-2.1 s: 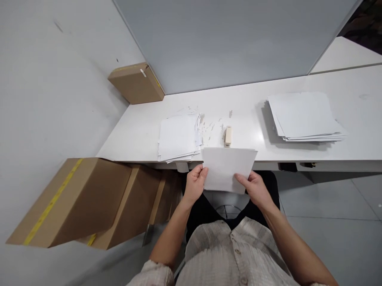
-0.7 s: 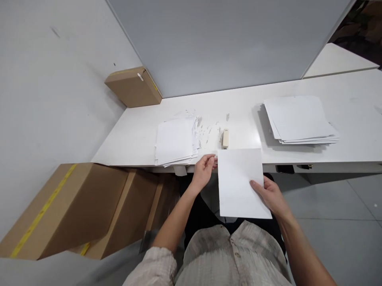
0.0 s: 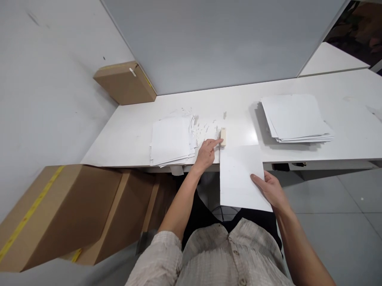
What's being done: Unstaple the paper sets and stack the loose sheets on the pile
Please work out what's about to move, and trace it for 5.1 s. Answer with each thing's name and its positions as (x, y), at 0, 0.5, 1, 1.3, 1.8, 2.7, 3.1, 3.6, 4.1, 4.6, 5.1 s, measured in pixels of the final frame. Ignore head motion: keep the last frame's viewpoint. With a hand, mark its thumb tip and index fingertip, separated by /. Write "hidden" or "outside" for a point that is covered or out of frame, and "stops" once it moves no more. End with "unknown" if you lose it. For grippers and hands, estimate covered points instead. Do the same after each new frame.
white paper set: (244, 177) (243, 176) (243, 176) (243, 176) (243, 179) (304, 144) (300, 118) stops
white paper set: (171, 140) (171, 140) (171, 140) (171, 140) (171, 140) (171, 140) (171, 140) (171, 140) (171, 140) (172, 142) (192, 166)
left hand: (212, 148)/(223, 140) (211, 148)/(223, 143) (211, 148)/(223, 143) (211, 149)/(223, 144) (214, 150)/(223, 143) (210, 151)/(220, 137) (210, 151)/(219, 136) (182, 159)/(179, 151) (182, 158)/(180, 148) (182, 165)/(185, 163) (202, 190)/(201, 192)
right hand: (251, 174)/(249, 171) (251, 173)/(249, 170) (251, 173)/(248, 169) (251, 174)/(248, 170) (251, 174)/(248, 169) (310, 146)/(308, 143) (312, 111)/(325, 105) (246, 177)/(244, 172) (222, 192)/(218, 188) (216, 186)/(211, 187) (207, 169)/(204, 171)

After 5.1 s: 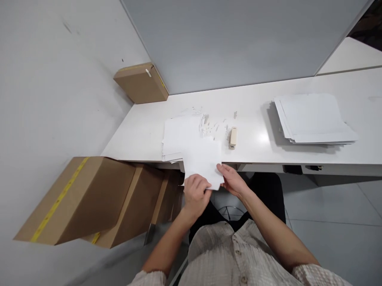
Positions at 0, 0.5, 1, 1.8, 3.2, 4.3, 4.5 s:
white paper set: (203, 163) (214, 182) (240, 168) (272, 140) (254, 181) (253, 175) (252, 175)
left hand: (212, 186)/(210, 188) (195, 171)/(199, 169) (196, 168)/(199, 165) (239, 146)/(228, 135) (225, 149)/(227, 142) (222, 147)/(234, 142) (223, 147)/(234, 142)
right hand: (218, 166)/(214, 168) (233, 183)/(230, 188) (264, 175)/(258, 167) (286, 150)/(283, 143) (262, 177)/(259, 173) (262, 170)/(260, 166) (262, 170)/(260, 166)

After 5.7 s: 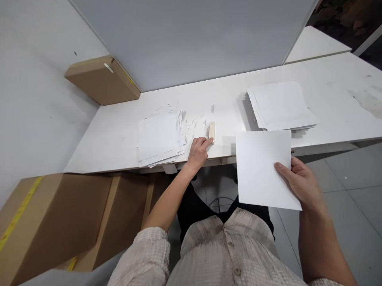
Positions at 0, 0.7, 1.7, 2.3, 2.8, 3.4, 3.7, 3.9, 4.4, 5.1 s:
white paper set: (266, 169) (316, 100) (282, 107) stops
white printed paper set: hidden hidden (157, 134) (158, 136) (166, 144) (164, 158) (186, 168) (188, 170) (192, 166) (176, 135)
left hand: (202, 145)/(212, 139) (202, 146)/(211, 133) (173, 151)/(163, 139) (160, 150)/(163, 149) (178, 161)/(176, 164) (120, 179)/(129, 173) (157, 182)/(159, 178) (167, 187)/(168, 185) (176, 175)/(175, 170) (151, 143)/(154, 136)
right hand: (276, 164)/(275, 157) (327, 104)/(329, 100) (231, 172)/(229, 169) (212, 187)/(209, 187) (197, 158)/(189, 162) (198, 171)/(195, 170) (209, 167)/(199, 169) (202, 171)/(200, 167) (206, 177)/(201, 171) (190, 135)/(189, 128)

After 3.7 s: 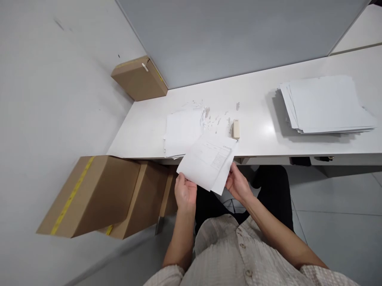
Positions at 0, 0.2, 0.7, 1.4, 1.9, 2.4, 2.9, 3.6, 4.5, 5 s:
white printed paper set: (208, 161) (210, 164) (215, 160) (204, 129) (206, 126) (207, 128) (205, 129) (253, 179) (259, 169) (259, 170)
left hand: (181, 171)/(183, 168) (189, 178)/(190, 176) (199, 167)/(197, 162) (182, 134)/(184, 128) (184, 131)/(187, 127) (184, 132)/(188, 134) (183, 134)/(187, 140) (222, 151)/(224, 152) (224, 140)/(236, 136) (224, 142)/(237, 136)
right hand: (232, 163)/(220, 164) (224, 166)/(221, 162) (228, 172)/(224, 167) (218, 129)/(216, 122) (221, 127)/(218, 121) (223, 129)/(219, 123) (224, 133)/(220, 128) (263, 173)/(260, 168) (269, 164)/(267, 159) (271, 164)/(267, 159)

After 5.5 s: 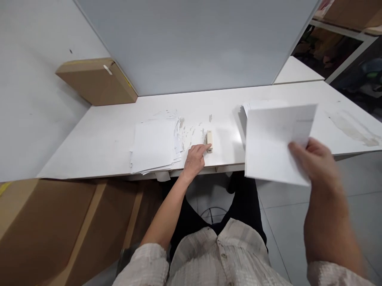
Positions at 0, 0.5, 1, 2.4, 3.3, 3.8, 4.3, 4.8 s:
white printed paper set: (278, 145) (272, 121) stops
white printed paper set: (154, 145) (154, 145) (154, 145) (195, 183) (198, 187) (190, 182) (196, 191) (215, 136)
left hand: (199, 155)/(211, 145) (199, 155)/(210, 145) (165, 167)/(160, 157) (170, 171)/(164, 161) (165, 163)/(167, 160) (197, 208)/(205, 203) (173, 181)/(180, 179) (178, 145)/(181, 153)
right hand: (289, 144)/(287, 142) (277, 114)/(283, 107) (215, 166)/(212, 164) (205, 182)/(201, 183) (207, 186)/(203, 187) (206, 178)/(198, 181) (207, 190)/(203, 187) (226, 146)/(224, 139)

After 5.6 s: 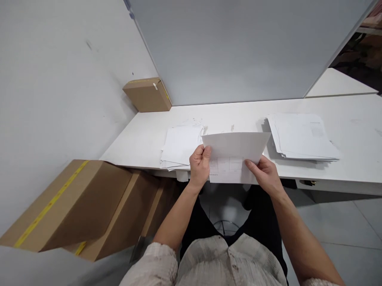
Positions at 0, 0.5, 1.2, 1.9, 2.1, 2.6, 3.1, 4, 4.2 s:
white printed paper set: (235, 157) (239, 182) (248, 185) (246, 182) (247, 183) (316, 140) (292, 136) stops
white paper sheet: (180, 145) (180, 145) (180, 145) (180, 145) (180, 145) (180, 145) (180, 145) (216, 210) (203, 213)
left hand: (210, 148)/(208, 157) (221, 170)/(219, 179) (220, 157)/(231, 151) (220, 158)/(231, 154) (219, 158)/(231, 153) (220, 159)/(231, 151) (193, 164)/(189, 153) (204, 215)/(211, 212) (196, 191)/(204, 182)
right hand: (247, 162)/(244, 156) (250, 188)/(246, 184) (257, 187)/(254, 183) (258, 185)/(255, 181) (259, 187)/(257, 183) (335, 154)/(336, 154) unknown

